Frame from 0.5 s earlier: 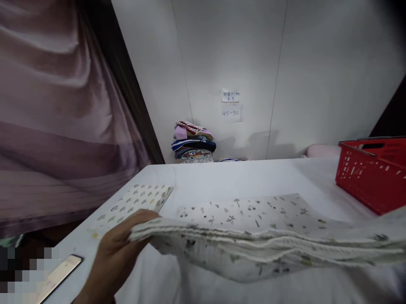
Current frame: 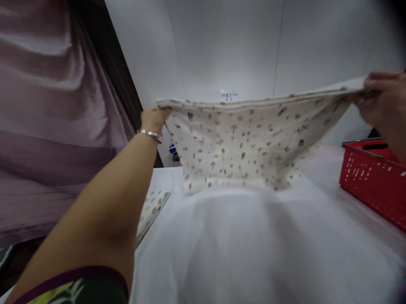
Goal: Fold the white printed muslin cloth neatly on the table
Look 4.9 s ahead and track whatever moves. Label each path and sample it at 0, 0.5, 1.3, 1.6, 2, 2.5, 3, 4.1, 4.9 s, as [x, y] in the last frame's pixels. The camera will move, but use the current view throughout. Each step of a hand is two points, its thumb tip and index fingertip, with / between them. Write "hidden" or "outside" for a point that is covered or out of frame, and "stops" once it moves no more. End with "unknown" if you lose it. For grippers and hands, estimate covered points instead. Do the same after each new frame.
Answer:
white printed muslin cloth: [244, 142] [254, 186] [255, 222] [255, 224] [254, 223] stops
left hand: [172, 108]/[172, 111] [190, 201]/[190, 194] [173, 255]/[176, 248] [171, 266]/[179, 245] [237, 279]/[241, 267] [244, 257]/[245, 259] [241, 267]/[250, 267] [261, 268]/[262, 271] [259, 271]/[260, 266]

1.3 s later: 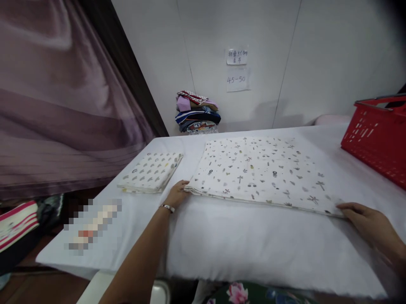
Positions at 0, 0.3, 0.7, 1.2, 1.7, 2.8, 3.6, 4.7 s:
left hand: [191, 192]/[193, 190] [190, 199]/[194, 188] [241, 204]/[244, 198] [246, 192]/[247, 195] [244, 199]/[251, 199] [260, 198]/[260, 201] [258, 201]/[259, 198] [258, 202]/[261, 201]

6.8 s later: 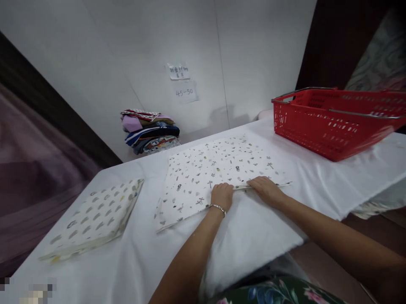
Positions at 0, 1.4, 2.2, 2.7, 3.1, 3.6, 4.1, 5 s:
left hand: [232, 191]/[233, 190] [231, 192]/[235, 192] [231, 192]/[234, 191] [232, 191]/[236, 191] [233, 190]/[235, 190] [233, 190]/[235, 190] [236, 194]/[238, 195] [237, 194]/[240, 194]
right hand: [253, 187]/[247, 185] [292, 181]/[284, 178] [290, 181]/[295, 186] [295, 180]/[299, 184] [252, 197]/[248, 199] [247, 194]/[248, 197] [250, 197]/[252, 199] [286, 179]/[283, 179]

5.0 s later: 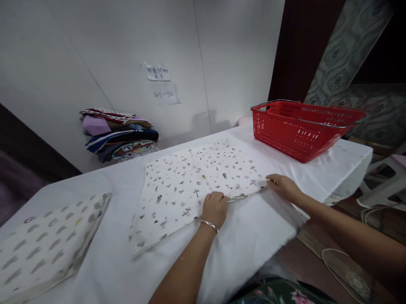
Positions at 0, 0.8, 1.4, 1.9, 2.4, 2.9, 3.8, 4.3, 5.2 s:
white printed muslin cloth: [193, 180] [194, 181] [202, 181] [204, 179] [211, 182] [214, 180] [215, 181] [213, 181] [212, 181]
left hand: [225, 201]/[228, 201] [224, 202]/[226, 204] [231, 203]/[232, 205] [233, 205]/[235, 205] [238, 207]/[238, 207] [236, 207]/[235, 203] [186, 222]/[188, 214] [205, 223]/[206, 220] [204, 227]/[206, 226]
right hand: [268, 182]/[265, 181] [267, 183]/[277, 185] [276, 173]/[278, 173] [279, 180]/[276, 177] [267, 183]/[264, 181] [240, 209]/[237, 206] stops

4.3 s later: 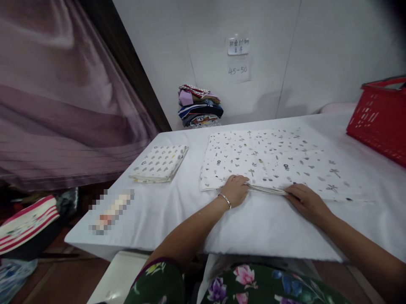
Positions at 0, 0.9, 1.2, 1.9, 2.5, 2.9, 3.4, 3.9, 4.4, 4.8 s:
left hand: [247, 191]/[249, 190] [246, 194]/[247, 194] [249, 194]/[251, 193] [263, 195]/[262, 196] [263, 195]/[264, 193] [269, 193]/[269, 193] [269, 195]/[269, 195] [268, 196]/[268, 198] [274, 200]/[272, 194] [270, 191]/[270, 194]
right hand: [288, 195]/[284, 192] [288, 195]/[282, 191] [284, 194]/[277, 190] [281, 195]/[275, 188] [281, 191]/[275, 189] [283, 195]/[278, 185] [288, 197]/[284, 199] [290, 200]/[285, 201] stops

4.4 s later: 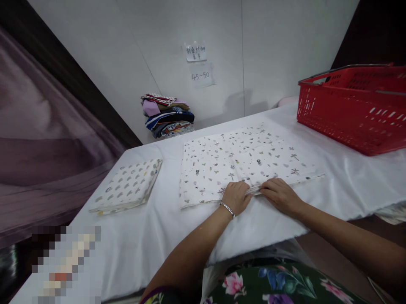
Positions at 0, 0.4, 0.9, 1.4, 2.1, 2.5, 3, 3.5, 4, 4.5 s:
white printed muslin cloth: [238, 161] [238, 162] [238, 161] [239, 163] [240, 160] [239, 162] [231, 162] [219, 163] stops
left hand: [252, 195]/[250, 190] [248, 188]/[248, 190] [250, 194]/[251, 192] [251, 197]/[250, 193] [216, 199]/[220, 191] [185, 203]/[189, 197] [187, 196]/[179, 195] [181, 199]/[181, 196] [183, 195]/[184, 197] [183, 196]/[185, 196]
right hand: [264, 192]/[261, 194] [264, 192]/[261, 194] [264, 191]/[261, 193] [264, 192]/[258, 190] [255, 195]/[250, 189] [256, 197]/[249, 194] [191, 196]/[188, 194] [184, 198]/[183, 196] [184, 200]/[188, 200] [187, 193]/[190, 196]

